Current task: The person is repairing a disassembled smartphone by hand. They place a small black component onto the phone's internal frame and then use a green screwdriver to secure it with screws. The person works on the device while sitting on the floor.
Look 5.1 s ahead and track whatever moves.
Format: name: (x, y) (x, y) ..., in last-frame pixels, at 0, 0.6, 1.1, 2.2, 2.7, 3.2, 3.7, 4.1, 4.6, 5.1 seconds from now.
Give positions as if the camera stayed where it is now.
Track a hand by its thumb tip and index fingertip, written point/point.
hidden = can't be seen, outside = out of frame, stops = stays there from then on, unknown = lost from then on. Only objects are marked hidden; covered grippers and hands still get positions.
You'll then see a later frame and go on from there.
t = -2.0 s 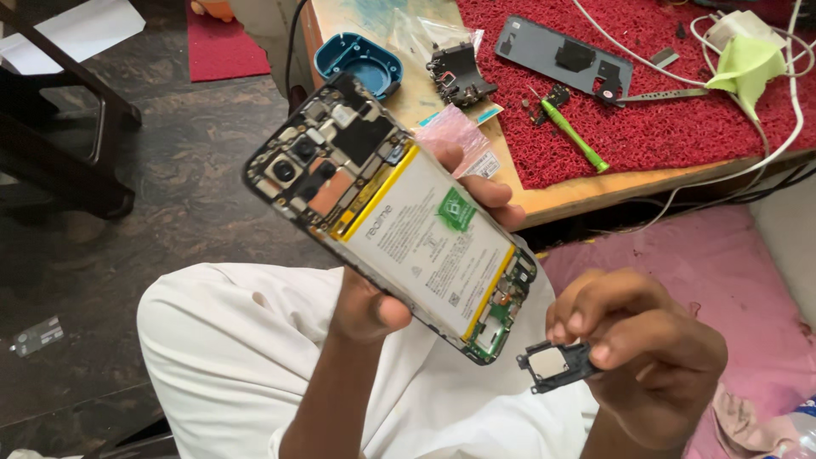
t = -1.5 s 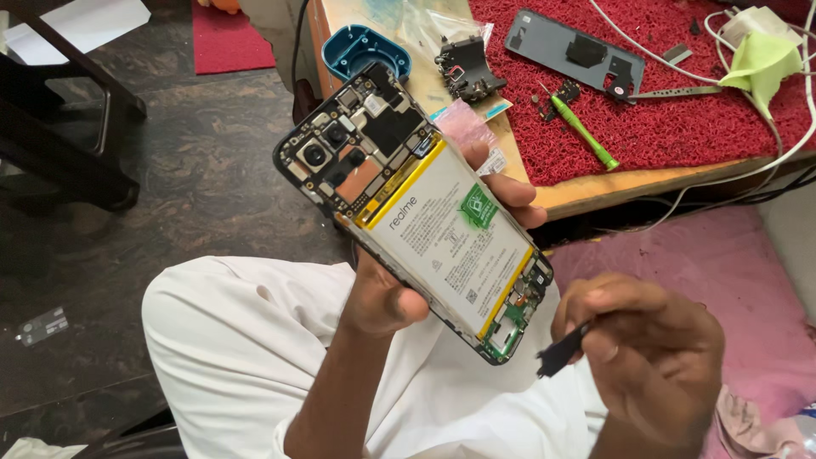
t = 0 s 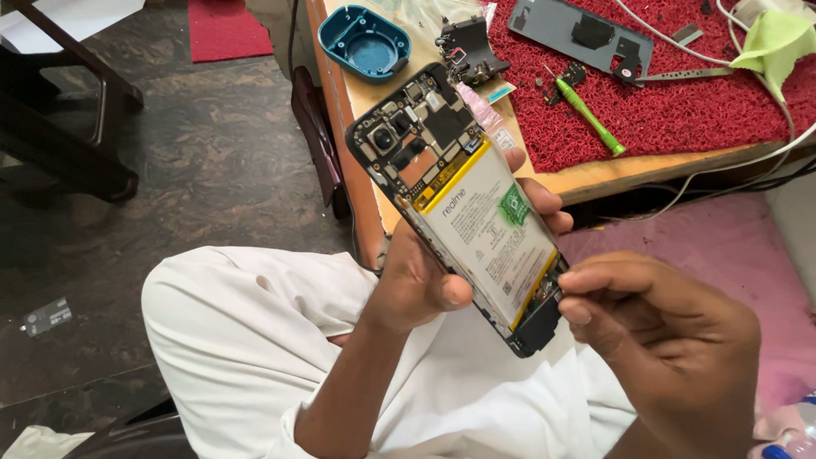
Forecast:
opened realme smartphone: (459, 210) (455, 200) (461, 196) (459, 190) (503, 159) (521, 97) (519, 108) (522, 117) (516, 130) (509, 129)
small black speaker module: (538, 326) (530, 306) (538, 293) (532, 303) (513, 293) (534, 226) (541, 232) (531, 236) stops
left hand: (465, 291)/(507, 163) (453, 268)/(495, 153) (475, 268)/(495, 150) (465, 263)/(496, 141) (501, 263)/(528, 162) (525, 235)/(518, 175) (530, 233)/(520, 153) (527, 254)/(521, 163) (517, 237)/(523, 186) (516, 228)/(512, 186)
right hand: (574, 307)/(577, 279) (535, 324)/(533, 261) (547, 321)/(545, 283) (537, 316)/(559, 230) (533, 287)/(510, 223) (539, 239)/(552, 199) (560, 226)/(553, 205) (557, 239)/(548, 188) (552, 238)/(553, 181) (536, 247)/(550, 167)

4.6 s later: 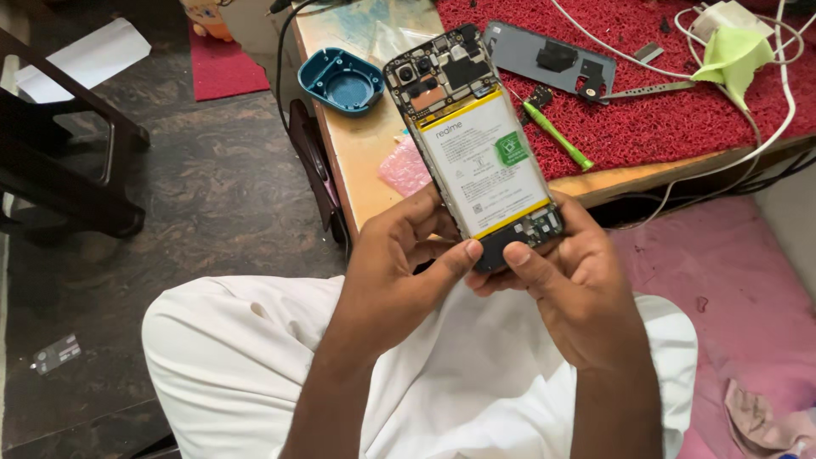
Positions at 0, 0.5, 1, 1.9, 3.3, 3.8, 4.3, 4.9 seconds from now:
opened realme smartphone: (473, 149) (467, 149) (469, 145) (474, 147) (460, 156) (458, 149) (456, 155) (417, 175)
small black speaker module: (500, 249) (497, 243) (497, 241) (501, 242) (490, 240) (488, 233) (478, 245) (449, 253)
left hand: (479, 248)/(483, 201) (479, 240)/(476, 200) (481, 240)/(476, 193) (485, 250)/(483, 201) (482, 236)/(477, 202) (480, 234)/(473, 204) (460, 210)/(461, 178) (348, 173)/(439, 134)
right hand: (515, 247)/(516, 193) (499, 256)/(512, 181) (496, 258)/(514, 177) (497, 262)/(521, 180) (496, 233)/(497, 192) (492, 232)/(496, 190) (496, 237)/(493, 190) (466, 274)/(487, 231)

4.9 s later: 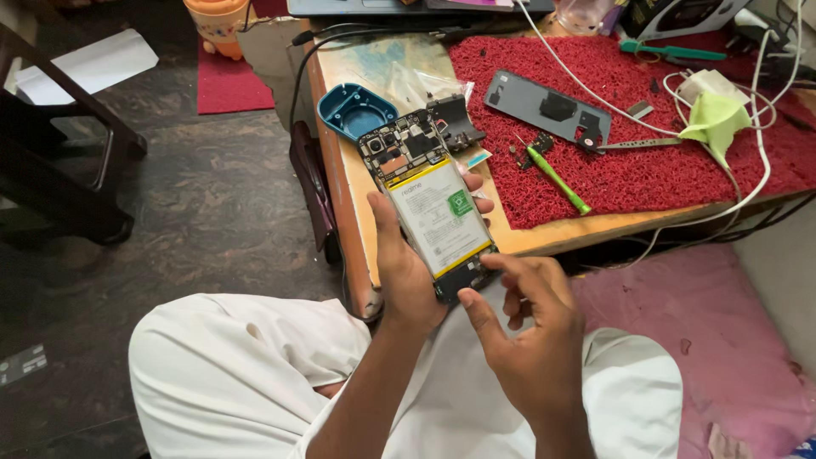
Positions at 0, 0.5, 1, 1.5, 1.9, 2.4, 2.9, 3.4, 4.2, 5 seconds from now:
opened realme smartphone: (428, 205) (427, 203) (421, 211) (428, 212) (424, 212) (423, 206) (418, 205) (419, 204) (416, 199) (412, 195)
small black speaker module: (456, 282) (506, 270) (663, 116) (659, 119) (656, 121) stops
black cover plate with round sticker: (588, 134) (588, 134) (588, 134) (589, 138) (607, 117) (519, 235) (481, 252) (484, 251) (504, 241) (520, 217)
left hand: (363, 199)/(451, 169) (367, 202)/(446, 164) (361, 204)/(440, 166) (371, 201)/(447, 171) (369, 199)/(445, 172) (368, 193)/(440, 163) (368, 195)/(437, 161) (371, 197)/(437, 169) (366, 189)/(440, 169) (381, 201)/(427, 167)
right hand: (466, 302)/(489, 262) (534, 281)/(542, 262) (676, 115)/(692, 108) (589, 165)/(592, 132) (641, 124)/(643, 105) (564, 261)/(563, 237) (527, 286)/(530, 254) (523, 291)/(532, 258) (557, 280)/(552, 258) (533, 270)/(543, 257)

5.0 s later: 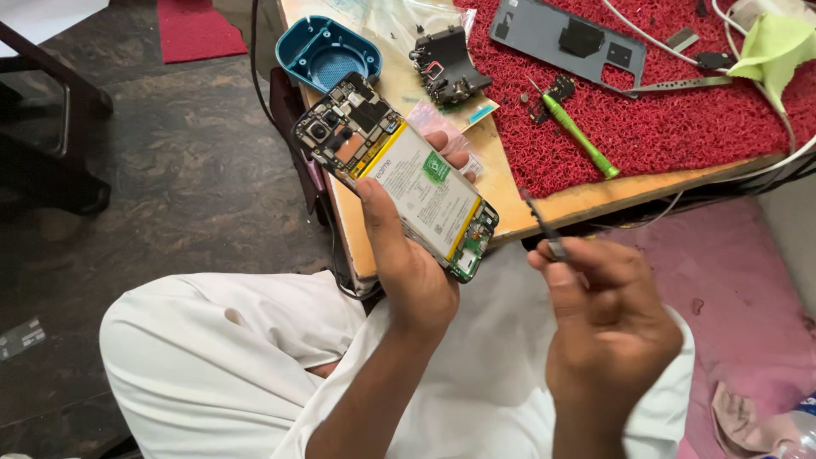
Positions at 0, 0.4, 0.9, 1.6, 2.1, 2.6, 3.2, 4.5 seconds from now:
opened realme smartphone: (398, 176) (399, 174) (407, 183) (400, 183) (394, 185) (399, 183) (403, 184) (456, 137)
black cover plate with round sticker: (546, 229) (476, 236) (479, 241) (472, 254) (471, 258) (475, 253) (472, 253) (514, 229)
left hand: (356, 187)/(417, 137) (358, 188)/(422, 139) (342, 176)/(425, 131) (343, 177)/(433, 138) (340, 178)/(431, 144) (343, 179)/(439, 141) (341, 175)/(438, 138) (470, 235)/(465, 176)
right hand: (553, 266)/(565, 249) (455, 286)/(468, 259) (482, 261)/(478, 241) (481, 255)/(492, 225) (485, 253)/(493, 223) (474, 253)/(498, 198) (447, 272)/(460, 238) (489, 233)/(495, 194)

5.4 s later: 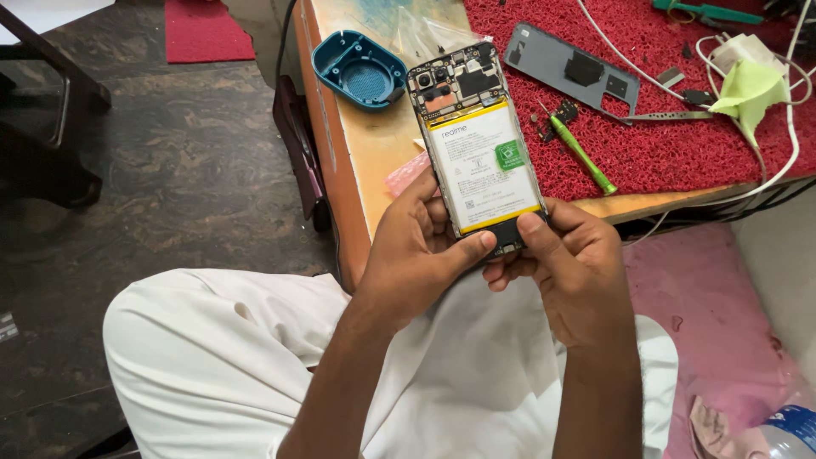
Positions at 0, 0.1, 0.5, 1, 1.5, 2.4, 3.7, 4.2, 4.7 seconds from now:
black cover plate with round sticker: (505, 238) (505, 237) (502, 236) (500, 238) (492, 228) (479, 226) (483, 232) (490, 236) (495, 233)
left hand: (492, 238)/(482, 176) (491, 239)/(482, 174) (495, 236)/(479, 165) (487, 228)/(482, 172) (473, 217)/(464, 156) (463, 199)/(454, 144) (484, 217)/(463, 147) (496, 243)/(472, 151) (479, 244)/(491, 177)
right hand: (529, 217)/(502, 216) (524, 219)/(500, 216) (522, 220)/(497, 215) (547, 225)/(500, 226) (517, 222)/(531, 174) (507, 215)/(510, 199) (510, 224)/(505, 215) (516, 221)/(506, 183) (518, 215)/(501, 183)

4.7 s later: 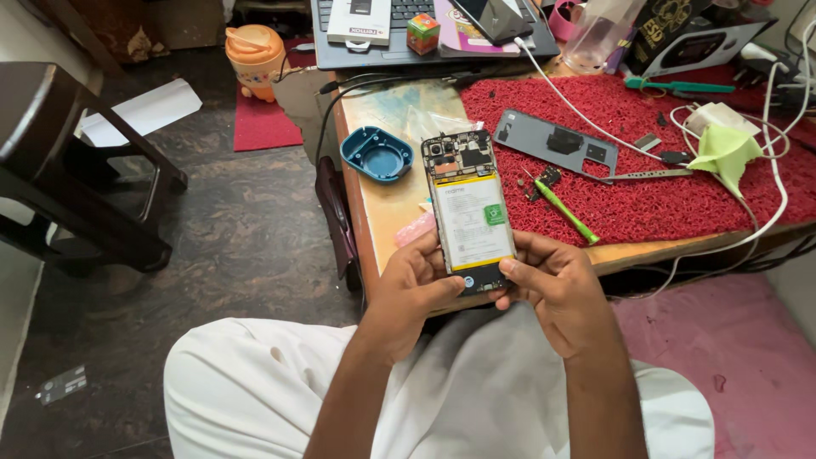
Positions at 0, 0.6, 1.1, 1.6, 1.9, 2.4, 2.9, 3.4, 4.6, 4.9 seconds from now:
opened realme smartphone: (469, 212) (510, 175) (405, 250) (412, 257) (418, 258) (405, 261) (401, 257) (396, 269) (404, 264) (403, 264)
black cover plate with round sticker: (482, 278) (518, 246) (466, 276) (461, 282) (464, 273) (468, 258) (463, 253) (463, 260) (470, 253) (466, 249)
green screwdriver: (565, 209) (565, 209) (565, 209) (565, 209) (565, 209) (565, 209) (596, 183) (579, 174) (578, 170) (537, 160)
pink bubble-wrap packet with white label: (416, 231) (444, 240) (473, 296) (482, 270) stops
left hand: (465, 286)/(475, 230) (434, 285)/(423, 239) (444, 333)/(448, 303) (434, 310)/(424, 215) (444, 305)/(441, 251) (460, 295)/(457, 265) (452, 289)/(452, 273) (454, 285)/(454, 275) (457, 285)/(462, 274) (457, 285)/(461, 270)
right hand: (503, 262)/(489, 235) (545, 230)/(527, 200) (462, 249)/(435, 235) (461, 260)/(449, 236) (462, 262)/(482, 230) (565, 213)/(583, 199) (623, 190)/(632, 182) (589, 179)/(605, 158) (560, 187)/(628, 143) (520, 186)/(578, 140)

